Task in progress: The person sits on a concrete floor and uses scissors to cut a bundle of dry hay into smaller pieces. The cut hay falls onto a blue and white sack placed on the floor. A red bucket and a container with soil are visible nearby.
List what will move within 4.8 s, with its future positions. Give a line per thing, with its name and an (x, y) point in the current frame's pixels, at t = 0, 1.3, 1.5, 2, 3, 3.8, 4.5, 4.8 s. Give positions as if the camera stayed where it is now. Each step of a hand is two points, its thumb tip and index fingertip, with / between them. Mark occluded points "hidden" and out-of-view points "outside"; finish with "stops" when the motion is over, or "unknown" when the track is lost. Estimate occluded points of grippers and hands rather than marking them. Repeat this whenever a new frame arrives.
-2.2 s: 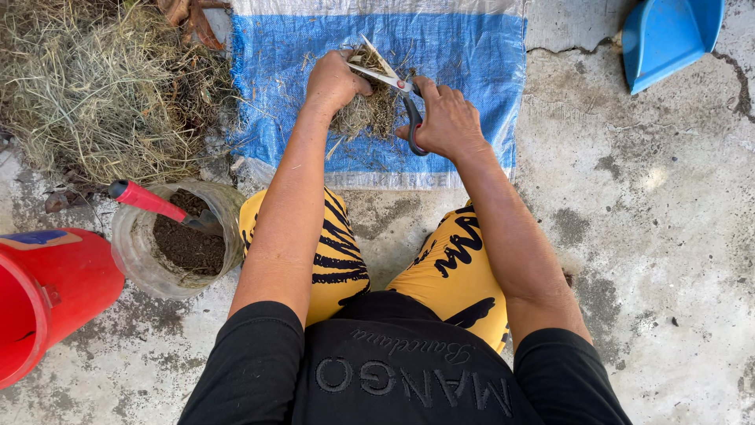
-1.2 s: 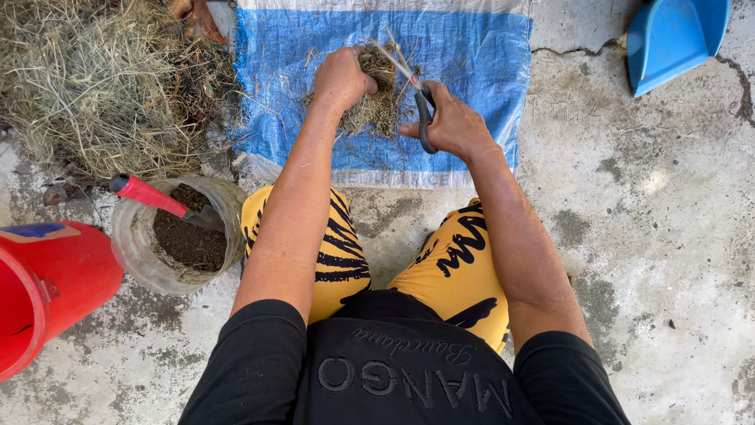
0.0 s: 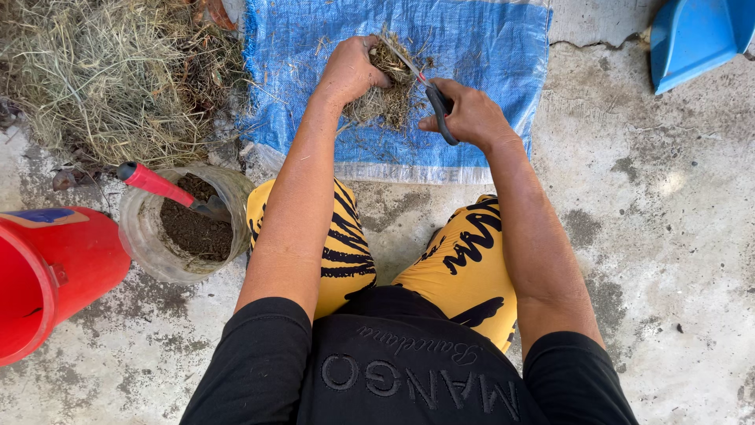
gray-handled scissors: (427, 86) (415, 96) (433, 85) (423, 88) (417, 89) (411, 93) (426, 91) (425, 94)
bundle of dry hay: (386, 71) (384, 98) (381, 85) (381, 85) (382, 86) (384, 92) (384, 82) (383, 83)
left hand: (387, 87)/(380, 50) (382, 120)/(384, 88) (379, 110)/(372, 63) (384, 101)/(372, 63) (386, 104)/(374, 66) (384, 113)/(380, 90) (381, 99)/(378, 63) (382, 101)/(383, 59)
right hand: (416, 133)/(436, 87) (413, 138)/(423, 103) (420, 131)/(437, 82) (420, 127)/(432, 80) (415, 129)/(429, 96) (407, 132)/(420, 90) (418, 142)/(431, 81) (421, 142)/(428, 86)

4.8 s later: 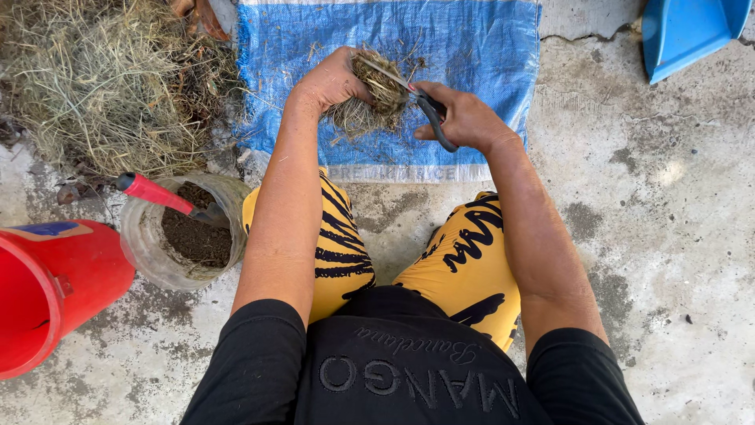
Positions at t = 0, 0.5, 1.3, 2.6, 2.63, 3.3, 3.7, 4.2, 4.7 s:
left hand: (375, 103)/(374, 61) (375, 110)/(370, 64) (376, 113)/(374, 78) (369, 89)/(354, 43) (370, 91)/(361, 48) (371, 97)/(364, 53) (372, 100)/(364, 54) (373, 99)/(357, 51) (375, 100)/(357, 52)

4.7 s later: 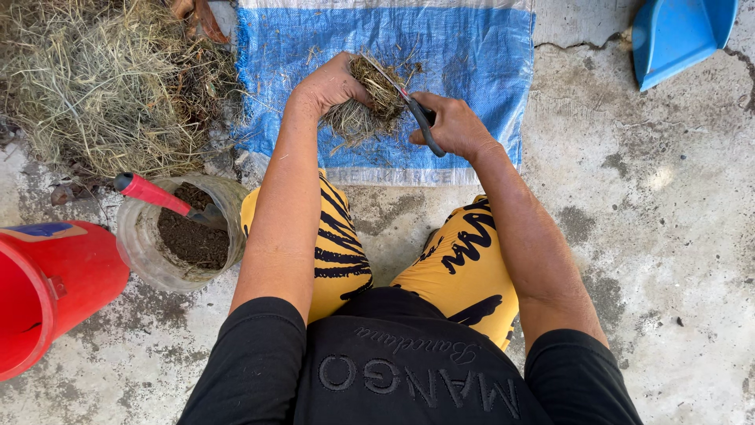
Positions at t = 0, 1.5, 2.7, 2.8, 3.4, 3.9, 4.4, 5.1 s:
gray-handled scissors: (407, 99) (409, 88) (447, 70) (446, 74) (415, 83) (414, 86) (431, 83) (418, 81)
bundle of dry hay: (372, 89) (374, 78) (366, 46) (365, 46) (371, 59) (371, 68) (364, 65) (367, 71)
left hand: (373, 104)/(355, 58) (375, 98)/(375, 65) (374, 50)/(363, 32) (372, 46)/(329, 26) (383, 69)/(381, 39) (379, 74)/(353, 37) (376, 71)/(337, 40) (377, 71)/(367, 48)
right hand: (411, 144)/(412, 95) (404, 131)/(418, 89) (425, 126)/(446, 44) (425, 128)/(449, 57) (392, 126)/(414, 72) (397, 129)/(421, 81) (409, 131)/(437, 63) (422, 107)/(427, 70)

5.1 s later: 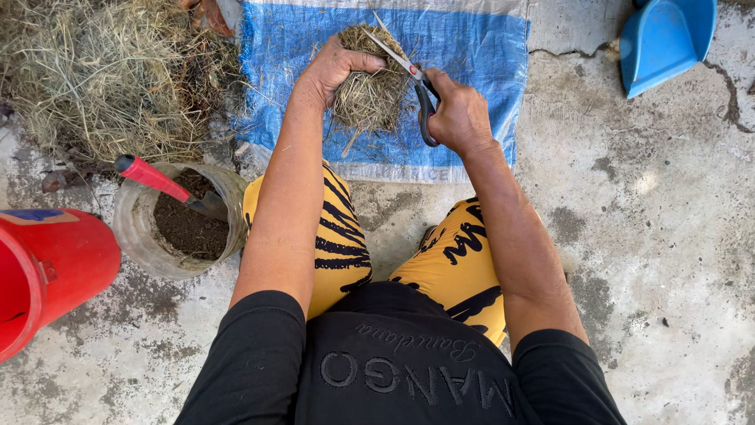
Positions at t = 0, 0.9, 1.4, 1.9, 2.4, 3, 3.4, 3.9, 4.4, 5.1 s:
gray-handled scissors: (418, 78) (411, 82) (409, 78) (408, 88) stops
bundle of dry hay: (368, 66) (370, 77) (371, 80) (369, 85) (369, 93) (369, 94) (371, 93) (373, 96) (374, 91) (375, 87)
left hand: (378, 66)/(369, 43) (376, 80)/(378, 66) (384, 80)/(384, 72) (381, 88)/(345, 54) (378, 101)/(357, 71) (377, 103)/(371, 79) (383, 102)/(377, 74) (382, 112)/(375, 81) (384, 104)/(365, 65) (384, 100)/(377, 72)
right hand: (421, 104)/(427, 67) (405, 122)/(423, 78) (394, 123)/(420, 78) (408, 127)/(418, 93) (409, 130)/(414, 98) (406, 129)/(416, 90) (392, 132)/(414, 90) (395, 130)/(411, 93) (399, 140)/(421, 83) (397, 130)/(416, 94)

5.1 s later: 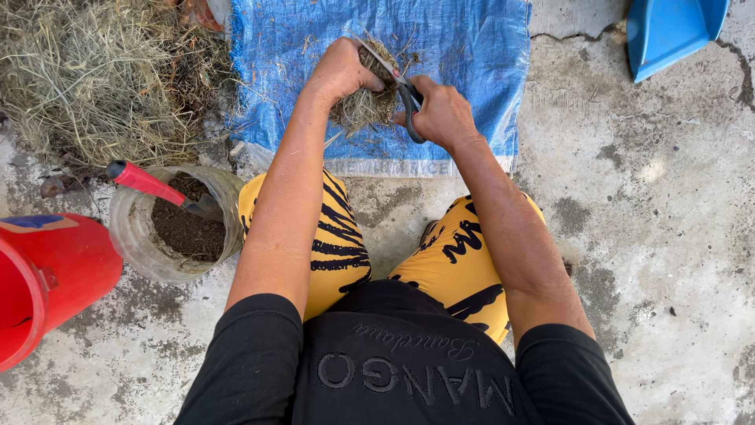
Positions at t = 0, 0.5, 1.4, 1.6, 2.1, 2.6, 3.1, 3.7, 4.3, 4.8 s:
gray-handled scissors: (400, 80) (399, 82) (400, 84) (430, 72) (408, 82) (404, 84) (409, 78) (410, 80) (404, 84) (398, 83)
bundle of dry hay: (370, 78) (372, 81) (374, 81) (363, 72) (366, 82) (366, 88) (363, 75) (365, 73) (368, 85) (369, 93)
left hand: (379, 92)/(372, 62) (378, 99)/(372, 76) (376, 101)/(366, 76) (374, 83)/(364, 56) (375, 94)/(367, 65) (379, 103)/(369, 67) (375, 87)/(372, 60) (377, 81)/(346, 39) (379, 97)/(379, 70) (381, 105)/(381, 78)
right hand: (394, 121)/(413, 84) (391, 124)/(408, 90) (395, 124)/(409, 94) (413, 117)/(433, 72) (415, 118)/(416, 83) (405, 125)/(411, 86) (399, 129)/(416, 75) (411, 118)/(415, 69) (399, 128)/(413, 74) (390, 126)/(410, 79)

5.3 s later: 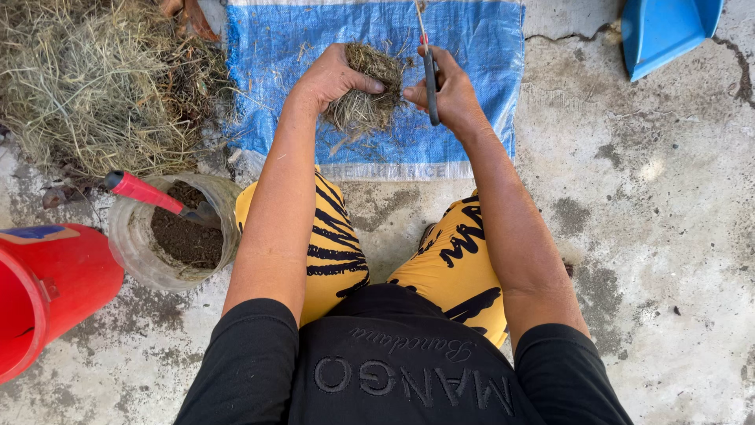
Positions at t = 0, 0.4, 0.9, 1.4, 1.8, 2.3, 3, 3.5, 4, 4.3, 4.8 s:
gray-handled scissors: (427, 57) (436, 39) (424, 43) (457, 27) (430, 36) (430, 67) (416, 78) (411, 88) (410, 93) stops
bundle of dry hay: (367, 81) (390, 68) (385, 68) (361, 63) (374, 68) (358, 58) (370, 75) (371, 86) stops
left hand: (378, 90)/(364, 63) (383, 77)/(387, 45) (400, 90)/(394, 56) (378, 69)/(360, 49) (384, 83)/(361, 51) (367, 76)/(322, 33) (364, 89)/(351, 51) (365, 98)/(353, 56) (366, 107)/(361, 70) (366, 107)/(353, 64) (364, 110)/(356, 74)
right hand: (400, 96)/(424, 48) (409, 87)/(427, 30) (398, 84)/(419, 28) (420, 69)/(446, 12) (408, 90)/(418, 25) (420, 123)/(434, 56) (405, 129)/(423, 71) (403, 139)/(417, 81) (402, 142)/(418, 90) (413, 136)/(417, 91) (404, 140)/(410, 97)

